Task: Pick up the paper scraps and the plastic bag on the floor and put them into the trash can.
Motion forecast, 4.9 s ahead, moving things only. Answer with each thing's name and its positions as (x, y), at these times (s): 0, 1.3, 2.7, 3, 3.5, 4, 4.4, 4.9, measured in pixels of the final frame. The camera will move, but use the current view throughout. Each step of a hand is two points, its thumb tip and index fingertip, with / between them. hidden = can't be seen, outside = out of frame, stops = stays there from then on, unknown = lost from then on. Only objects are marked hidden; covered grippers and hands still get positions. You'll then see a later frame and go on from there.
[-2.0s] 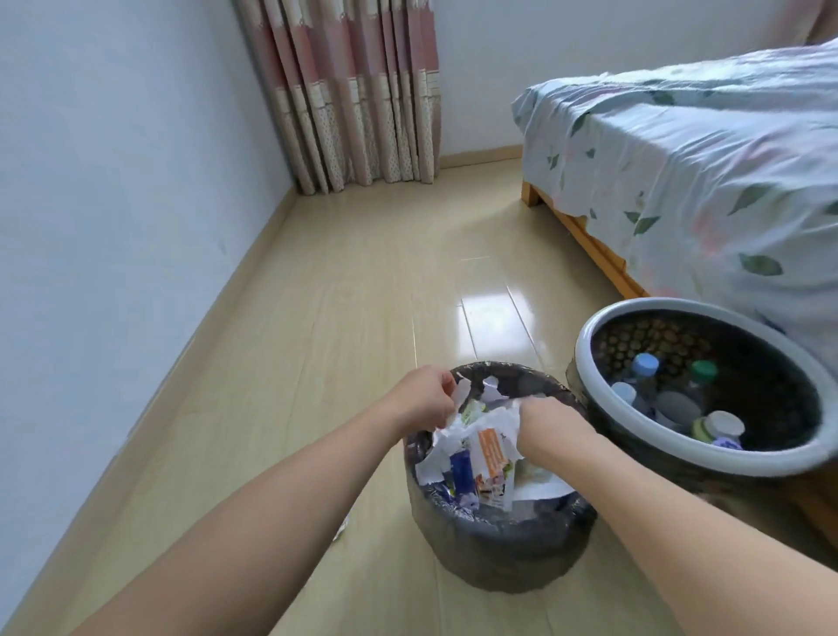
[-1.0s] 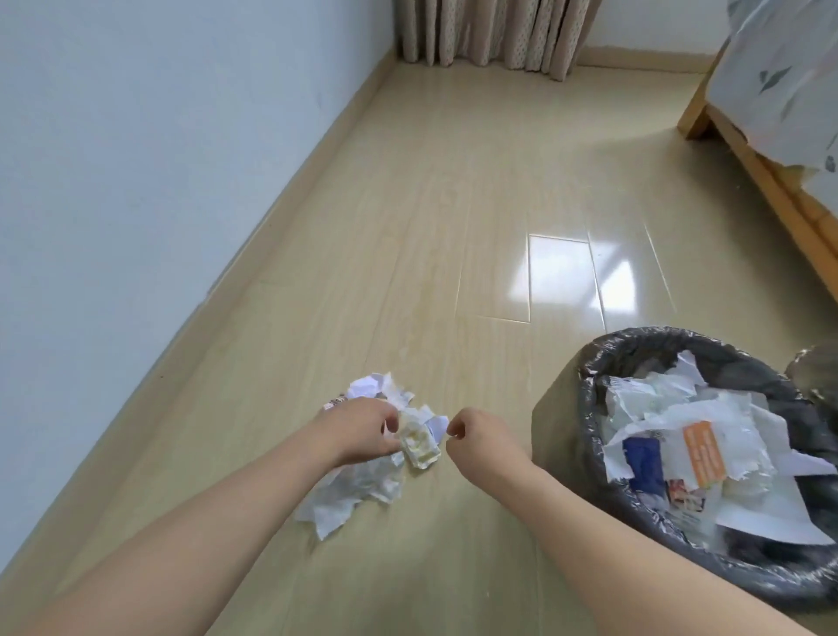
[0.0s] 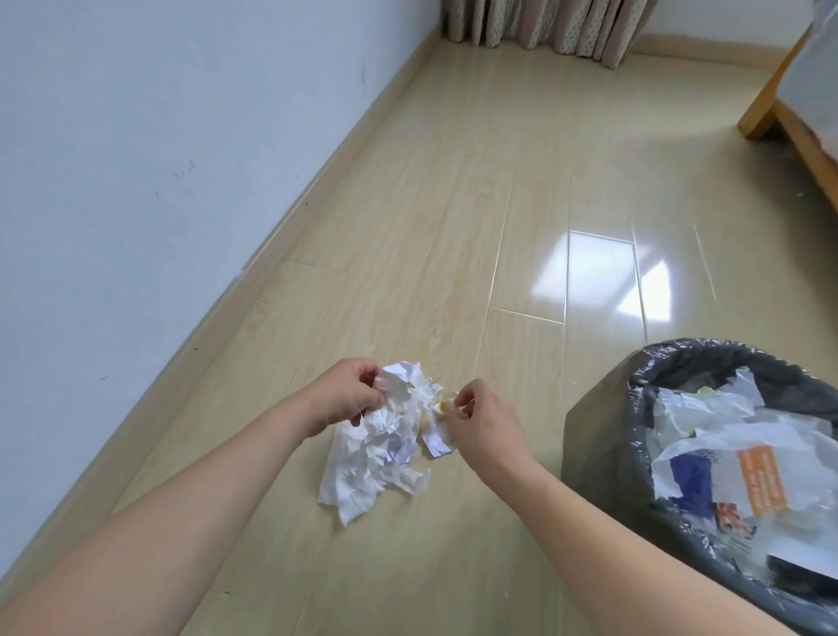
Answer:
yellow-stained wrapper scrap: (443, 408) (813, 531) stops
large white tissue: (356, 462) (719, 451) stops
thin white tissue piece: hidden hidden (361, 436) (357, 429) (397, 408) (420, 402) (445, 356) (795, 381)
narrow white paper strip: hidden hidden (409, 452) (430, 408) (527, 420) (553, 443) (575, 418) (827, 413)
left hand: (371, 405)/(382, 398) (728, 419)/(734, 440) (339, 447)/(324, 468) (351, 398)/(317, 414) (372, 381)/(388, 377) (408, 366)/(394, 382) (427, 317)/(431, 326) (824, 368)/(786, 380)
right hand: (454, 406)/(456, 407) outside/(833, 441) (441, 442)/(442, 458) (464, 391)/(469, 409) (563, 386)/(574, 412) (570, 404)/(581, 428) (608, 378)/(615, 402) outside

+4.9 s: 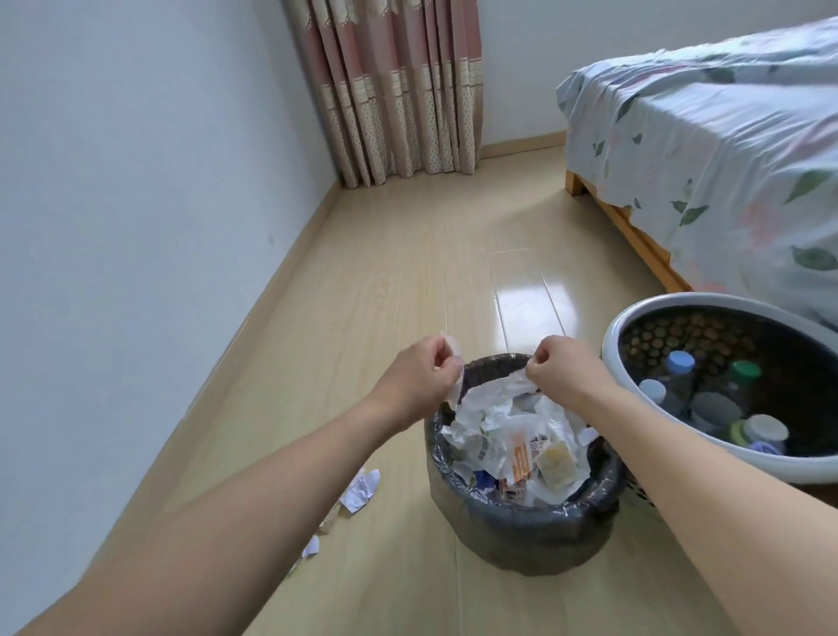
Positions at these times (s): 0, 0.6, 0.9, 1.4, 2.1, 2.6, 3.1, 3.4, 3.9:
thin white tissue piece: (453, 371) (502, 433) (494, 440) (494, 440) (494, 440) (494, 440) (494, 440) (494, 440) hidden
narrow white paper strip: (513, 383) (539, 414) hidden hidden hidden hidden hidden hidden hidden
square white tissue: (282, 555) (282, 555) (282, 555) (282, 555) (258, 540) (240, 529) (247, 515) (293, 440) (503, 379)
small lavender paper scrap: (316, 543) (316, 543) (316, 543) (316, 543) (316, 543) (292, 558) (293, 528) (341, 436) (531, 398)
left hand: (459, 360)/(450, 372) (495, 454)/(520, 449) (407, 394)/(445, 402) (263, 520)/(268, 525) (256, 546)/(251, 544) (212, 517)/(222, 513) (222, 500)/(222, 507) (287, 430)/(287, 438) (489, 393)/(499, 403)
right hand: (536, 361)/(536, 372) (565, 415)/(555, 418) (494, 385)/(487, 383) (320, 500)/(314, 507) (302, 534)/(310, 539) (281, 551)/(279, 537) (281, 509)/(288, 522) (328, 422)/(343, 438) (568, 389)/(551, 390)

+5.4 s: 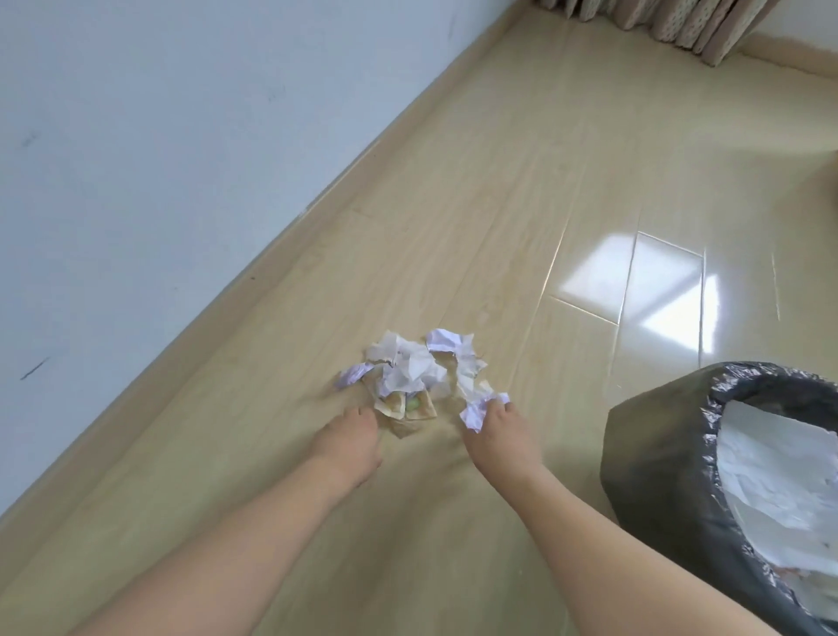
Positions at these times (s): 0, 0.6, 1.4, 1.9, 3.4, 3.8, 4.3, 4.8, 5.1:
crumpled lavender paper: (482, 409) (475, 414) (815, 381) outside outside outside outside outside hidden
folded lavender paper: (446, 341) (446, 341) hidden hidden (447, 310) (621, 281) (789, 523) (789, 523) hidden
torn white tissue strip: (469, 371) (469, 371) (469, 371) (469, 371) (484, 367) (673, 341) outside hidden hidden
left hand: (370, 444)/(365, 425) (367, 428)/(366, 422) (743, 374)/(771, 371) (736, 394)/(738, 393) (436, 313)/(425, 317) (590, 278)/(595, 285) (787, 454)/(788, 450) (452, 307)/(464, 307) (430, 369)/(414, 354)
right hand: (480, 429)/(484, 417) (485, 422)/(476, 433) outside outside (503, 374)/(504, 389) (742, 358)/(720, 371) outside (601, 384)/(574, 348) (501, 382)/(489, 369)

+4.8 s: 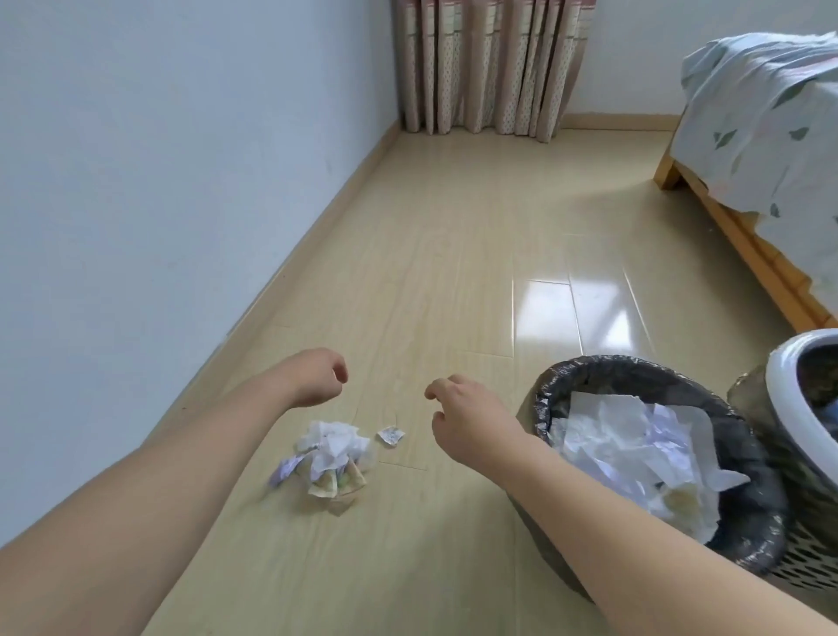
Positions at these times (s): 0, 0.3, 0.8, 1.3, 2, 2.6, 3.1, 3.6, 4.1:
small white tissue piece: (321, 434) (321, 434) (311, 415) (321, 383) (691, 419) (695, 451) hidden hidden hidden
left hand: (330, 383)/(346, 379) (344, 441)/(332, 432) (318, 444)/(326, 448) (319, 400)/(324, 398) (598, 405)/(613, 400) (602, 429)/(610, 423) (488, 367)/(503, 374) (312, 467)/(311, 457) (299, 456)/(300, 465)
right hand: (445, 408)/(426, 387) (402, 433)/(395, 425) (383, 440)/(388, 443) (398, 420)/(396, 426) (705, 412)/(686, 415) (706, 441)/(680, 440) (628, 390)/(612, 396) (375, 451)/(367, 436) (350, 463)/(358, 478)

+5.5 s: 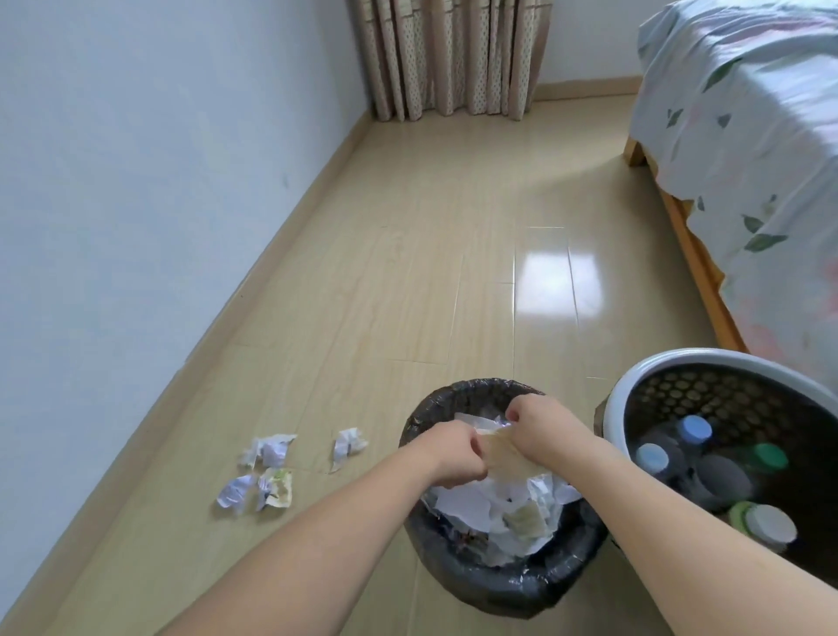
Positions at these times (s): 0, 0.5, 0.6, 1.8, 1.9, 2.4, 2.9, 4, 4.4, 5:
crumpled lavender scrap: (236, 492) (236, 492) (236, 492) (213, 490) (209, 475) (400, 371) (462, 423) stops
thin white tissue strip: (340, 450) (340, 450) (340, 450) (313, 440) (305, 435) (429, 367) hidden hidden hidden hidden
small lavender paper wad: (354, 441) (354, 441) (354, 441) (354, 441) (354, 441) hidden hidden (352, 494) (358, 457) hidden
left hand: (474, 464)/(473, 472) (314, 391)/(328, 395) (273, 404)/(284, 407) (197, 499)/(201, 504) (194, 483)/(196, 488) (385, 372)/(385, 386) (448, 418)/(460, 392) (268, 506)/(271, 503) (257, 471)/(252, 478) (419, 445)/(426, 445)
right hand: (527, 427)/(516, 433) (385, 373)/(371, 357) (350, 391)/(337, 374) (336, 447)/(331, 453) (335, 436)/(326, 443) (449, 379)/(436, 357) (514, 463)/(512, 418) (316, 490)/(310, 489) (314, 453)/(312, 456) (513, 456)/(496, 441)

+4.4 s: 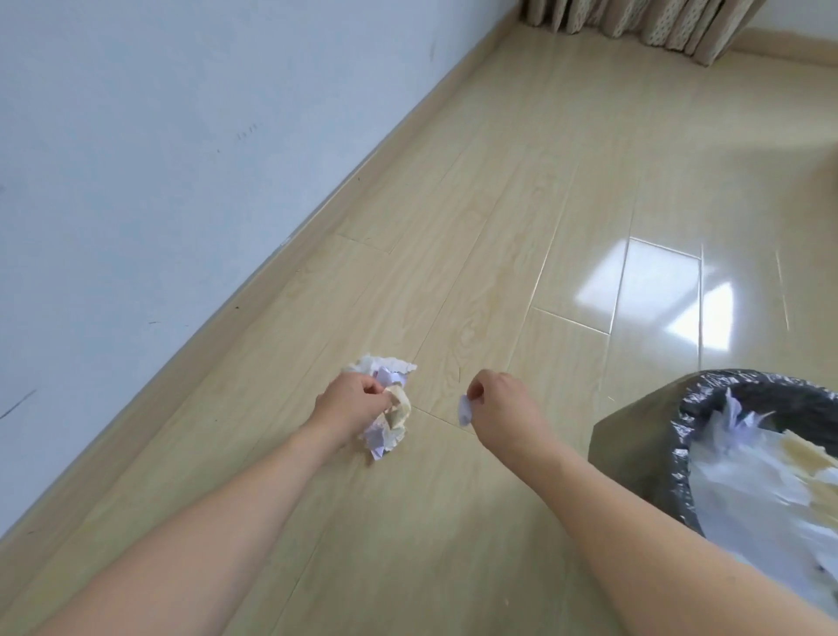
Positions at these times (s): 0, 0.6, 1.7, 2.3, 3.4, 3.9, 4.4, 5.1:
yellowish paper scrap: (397, 409) hidden (383, 422) (424, 397) hidden hidden hidden hidden
tiny lavender paper scrap: (377, 439) hidden (369, 437) (351, 398) hidden hidden hidden hidden
lavender paper ball: (389, 378) (389, 378) (389, 378) (389, 378) (389, 378) (392, 378) (378, 382) (454, 353)
tiny green scrap: (389, 408) (389, 408) (389, 408) (389, 408) (389, 408) (389, 408) (387, 403) (517, 389)
left hand: (386, 399)/(382, 407) (767, 461)/(765, 462) (361, 432)/(358, 439) (350, 394)/(350, 414) (401, 353)/(415, 350) (362, 410)/(368, 392) (367, 391)/(366, 390) (456, 354)/(459, 363)
right hand: (480, 401)/(472, 403) outside (395, 431)/(396, 427) (449, 404)/(447, 405) (585, 409)/(566, 387) (401, 417)/(402, 403) (392, 399)/(393, 404) (540, 388)/(536, 390)

